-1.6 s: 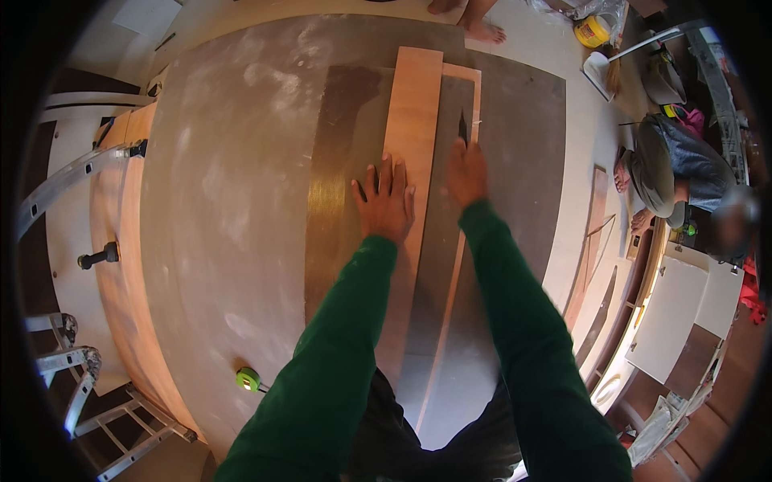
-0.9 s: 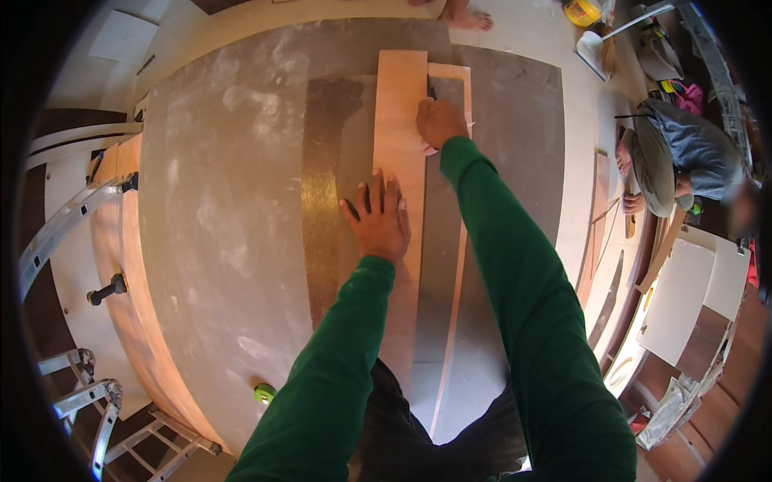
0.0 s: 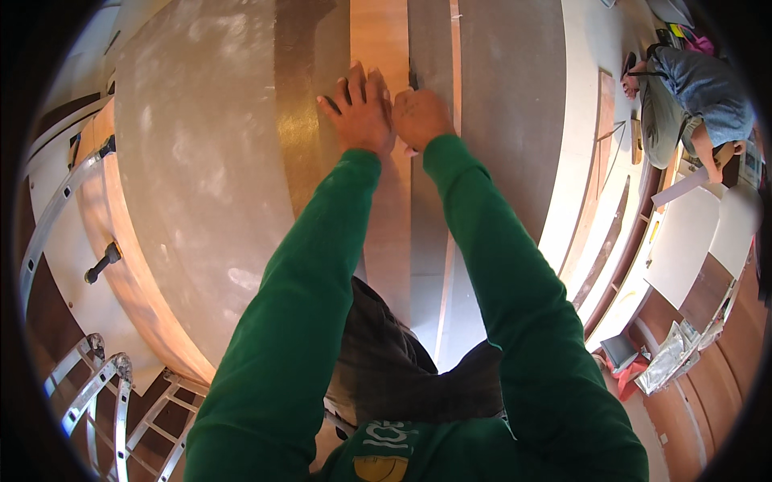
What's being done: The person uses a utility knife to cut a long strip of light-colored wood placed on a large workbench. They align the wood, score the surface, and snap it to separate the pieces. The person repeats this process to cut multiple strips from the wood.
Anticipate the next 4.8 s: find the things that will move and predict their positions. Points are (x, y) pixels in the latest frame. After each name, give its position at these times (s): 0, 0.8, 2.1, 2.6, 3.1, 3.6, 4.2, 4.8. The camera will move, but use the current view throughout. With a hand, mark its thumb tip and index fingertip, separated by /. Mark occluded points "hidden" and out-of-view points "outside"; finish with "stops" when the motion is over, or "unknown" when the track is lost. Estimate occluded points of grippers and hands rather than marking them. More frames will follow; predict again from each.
utility knife: (414, 84) (414, 228) (413, 299) (446, 162) outside outside (414, 32) (415, 235)
long light plywood plank: (385, 145) (388, 180) (388, 156) (379, 113) (386, 103) (388, 104) (387, 136) (389, 175)
left hand: (384, 97)/(374, 71) (381, 92)/(375, 64) (386, 97)/(377, 69) (374, 105)/(368, 75) (384, 113)/(377, 82) (385, 111)/(378, 79) (383, 101)/(378, 72) (381, 91)/(375, 65)
right hand: (394, 101)/(398, 121) (407, 243)/(420, 252) (404, 315)/(413, 319) (435, 190)/(440, 194) (401, 3)/(400, 28) outside/(401, 20) (398, 56)/(407, 68) (409, 250)/(422, 260)

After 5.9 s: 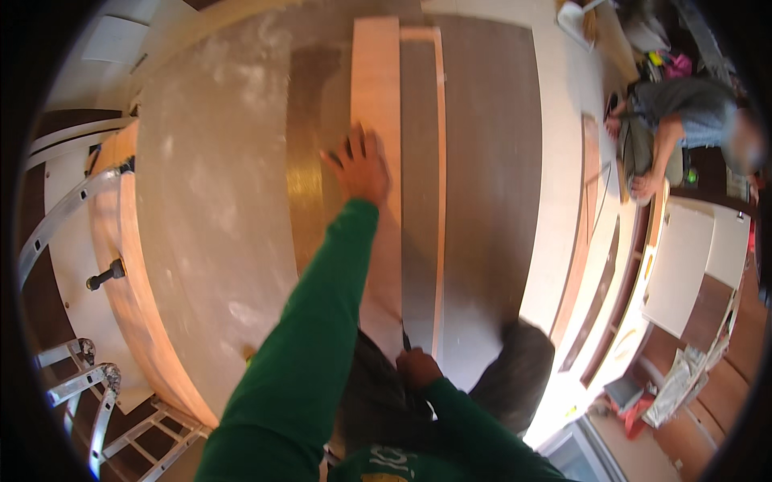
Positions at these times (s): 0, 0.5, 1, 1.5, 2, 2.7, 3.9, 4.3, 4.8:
utility knife: (405, 341) (416, 59) (407, 48) (405, 130) (403, 311) (414, 333) (414, 44) (404, 166) (404, 323)
long light plywood plank: (379, 175) (383, 159) (381, 158) (379, 195) (381, 222) (384, 178) (387, 168) (380, 187) (381, 218)
left hand: (377, 156)/(369, 132) (380, 159)/(374, 134) (377, 159)/(373, 132) (381, 149)/(372, 130) (373, 137)/(367, 118) (380, 145)/(373, 125) (385, 159)/(380, 135) (375, 150)/(368, 128) (375, 145)/(369, 123)
right hand: (400, 362)/(404, 361) (407, 70)/(408, 92) (390, 63)/(402, 80) (387, 153)/(400, 170) (397, 323)/(410, 335) (407, 358)/(415, 354) (400, 68)/(410, 77) (387, 176)/(400, 198) (399, 337)/(412, 344)

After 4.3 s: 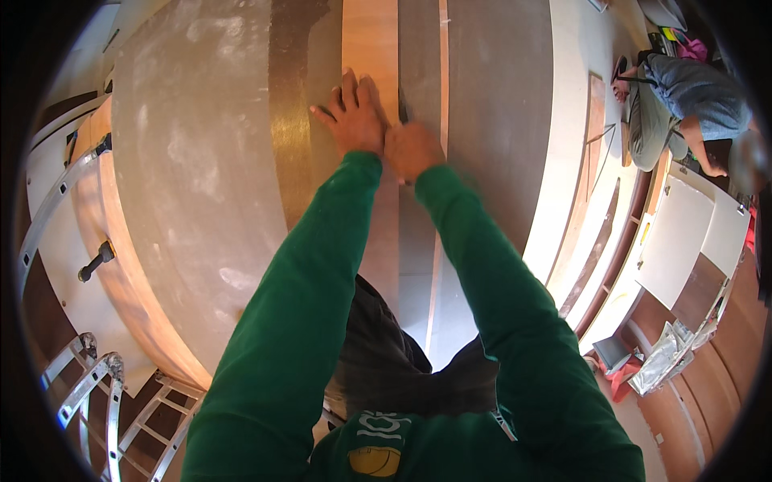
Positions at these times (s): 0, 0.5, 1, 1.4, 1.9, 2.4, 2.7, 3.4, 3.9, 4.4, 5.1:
utility knife: (403, 117) (401, 279) (405, 295) (469, 155) (450, 135) (450, 139) (450, 137) (549, 177) (514, 185) (518, 179) (542, 179)
long light plywood plank: (376, 139) (378, 172) (379, 154) (375, 117) (376, 117) (375, 118) (375, 121) (368, 115) (354, 122) (371, 228) (371, 228)
grey-brown laminate strip: (420, 102) (420, 102) (420, 102) (420, 102) (425, 119) (424, 120) (425, 129) (528, 131) (536, 142) (537, 145) (534, 148)
left hand: (371, 101)/(363, 77) (370, 95)/(365, 72) (371, 95)/(364, 72) (371, 101)/(364, 75) (373, 101)/(366, 78) (373, 100)/(366, 79) (374, 98)/(367, 76) (365, 101)/(356, 77) (351, 98)/(347, 73) (338, 195)/(317, 166) (510, 399)/(504, 396)
right hand: (384, 128)/(398, 151) (396, 293)/(409, 300) (401, 313)/(409, 315) (449, 166)/(460, 165) (428, 151)/(449, 153) (431, 152)/(448, 153) (430, 151)/(447, 156) (532, 174)/(539, 175) (501, 191)/(525, 183) (508, 189)/(517, 174) (528, 183)/(528, 171)

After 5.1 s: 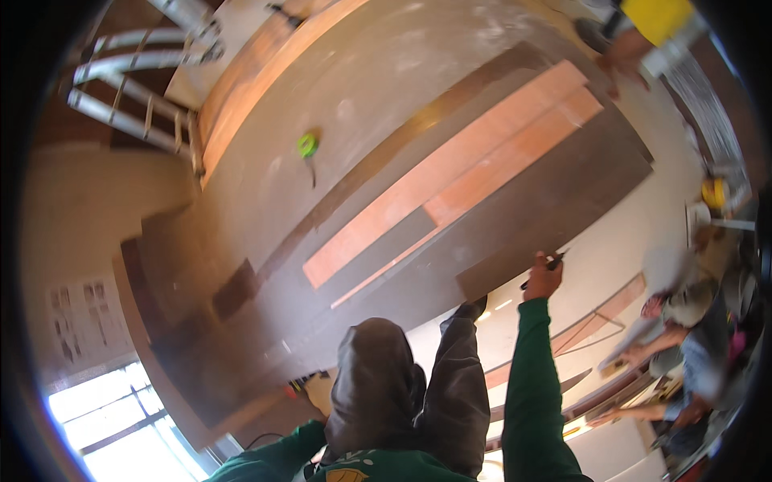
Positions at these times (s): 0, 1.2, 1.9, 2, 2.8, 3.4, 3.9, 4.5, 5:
utility knife: (554, 261) (515, 339) (517, 321) (520, 319) (522, 321) (526, 330) (533, 323) (536, 295) (537, 295)
long light plywood plank: (440, 169) (440, 169) (429, 175) (422, 158) (363, 109) (370, 110) stops
grey-brown laminate strip: (567, 229) (568, 202) (568, 202) (568, 202) (568, 202) (572, 214) (531, 181) (453, 121) (486, 134)
left hand: (353, 410)/(351, 406) (412, 265)/(393, 220) (422, 202)/(396, 172) (413, 185)/(389, 158) (378, 145)/(363, 134) (494, 290)/(485, 256) (451, 270)/(441, 237) (397, 208)/(380, 174) (457, 237)/(444, 214)
right hand: (544, 252)/(550, 250) (483, 343)/(486, 347) (495, 315)/(499, 316) (496, 312)/(501, 314) (501, 302)/(509, 311) (503, 318)/(509, 326) (512, 321)/(511, 328) (517, 290)/(518, 298) (518, 287)/(520, 294)

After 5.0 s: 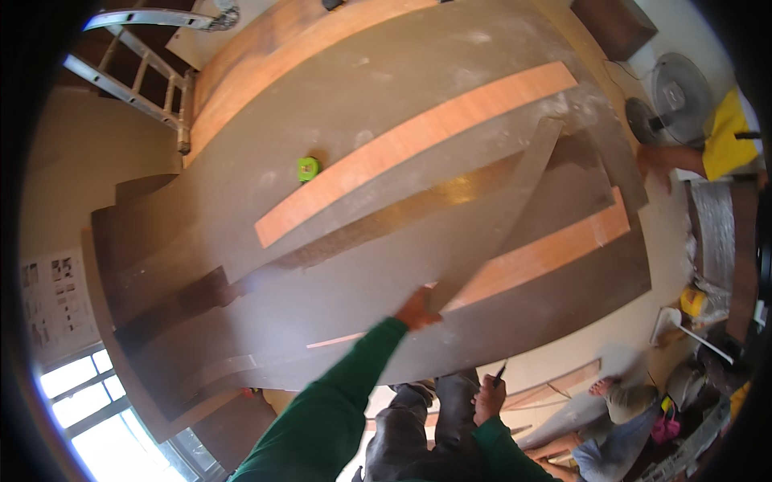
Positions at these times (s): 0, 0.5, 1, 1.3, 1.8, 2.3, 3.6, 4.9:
utility knife: (499, 375) (495, 372) (495, 375) (493, 376) (487, 370) (385, 330) (321, 257) (346, 251)
grey-brown laminate strip: (501, 217) (501, 174) (419, 74) hidden hidden hidden hidden hidden
green tape measure: (308, 169) (308, 169) (308, 169) (308, 169) (308, 169) (308, 169) (303, 156) (321, 434)
left hand: (442, 320)/(434, 287) (483, 287)/(459, 256) (353, 120)/(331, 89) (405, 204)/(387, 181) (399, 430)/(386, 413) (375, 424)/(364, 409) (308, 157)/(295, 141) (314, 434)/(338, 428)
right hand: (487, 376)/(486, 379) (484, 373)/(484, 377) (485, 375)/(482, 380) (482, 374)/(481, 378) (470, 377)/(476, 373) (366, 346)/(379, 355) (400, 403)/(404, 397) (351, 262)/(348, 237)

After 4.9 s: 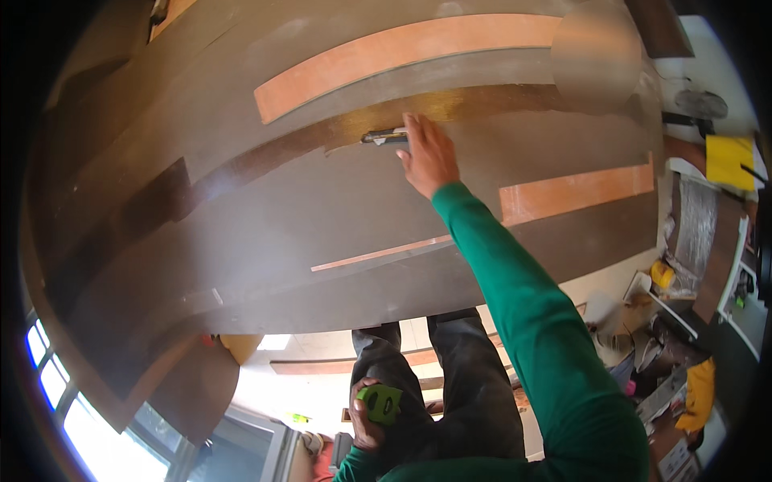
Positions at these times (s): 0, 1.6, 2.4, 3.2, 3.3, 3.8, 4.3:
utility knife: (387, 137) (374, 293) stops
left hand: (354, 402)/(375, 385) (362, 426)/(361, 414) (341, 450)/(341, 439) (332, 457)/(329, 444) (328, 460)/(327, 447) (332, 460)/(330, 446) (346, 473)/(346, 457)
right hand: (403, 150)/(410, 114) (427, 268)/(434, 263) (493, 362)/(499, 355) (523, 404)/(528, 393) (520, 408)/(525, 398) (515, 423)/(520, 410) (498, 421)/(503, 408)

